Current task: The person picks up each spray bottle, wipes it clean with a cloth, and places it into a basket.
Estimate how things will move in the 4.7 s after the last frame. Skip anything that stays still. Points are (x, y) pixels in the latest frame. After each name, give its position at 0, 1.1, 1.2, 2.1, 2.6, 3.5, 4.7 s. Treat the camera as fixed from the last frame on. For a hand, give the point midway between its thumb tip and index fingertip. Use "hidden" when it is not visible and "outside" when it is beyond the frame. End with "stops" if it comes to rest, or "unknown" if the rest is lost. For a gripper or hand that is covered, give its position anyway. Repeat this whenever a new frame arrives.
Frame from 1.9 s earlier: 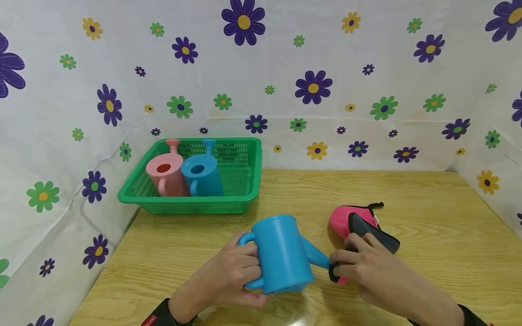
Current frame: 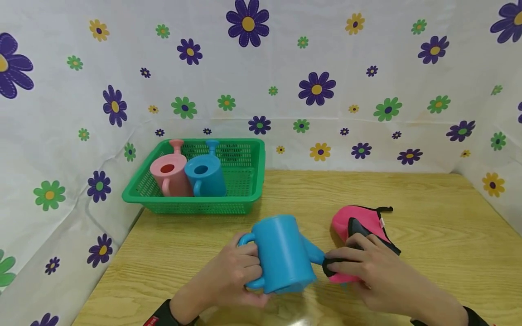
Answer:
blue plastic watering can: (282, 254) (248, 197) (243, 192) (237, 166) (231, 164) (238, 174) (233, 175)
left hand: (254, 280) (226, 223) (223, 216) (221, 185) (222, 173) (223, 186) (222, 176)
right hand: (327, 264) (343, 247) stops

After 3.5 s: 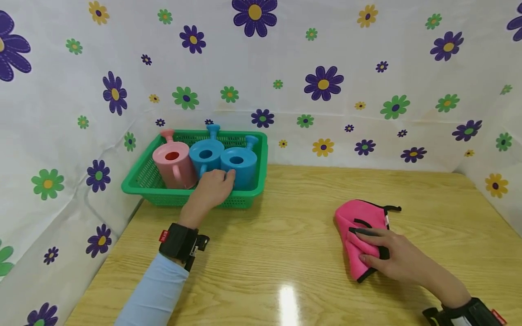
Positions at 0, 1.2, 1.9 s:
pink cloth with black trim: (360, 235) (362, 236) (388, 229)
right hand: (342, 240) (340, 241) (359, 231)

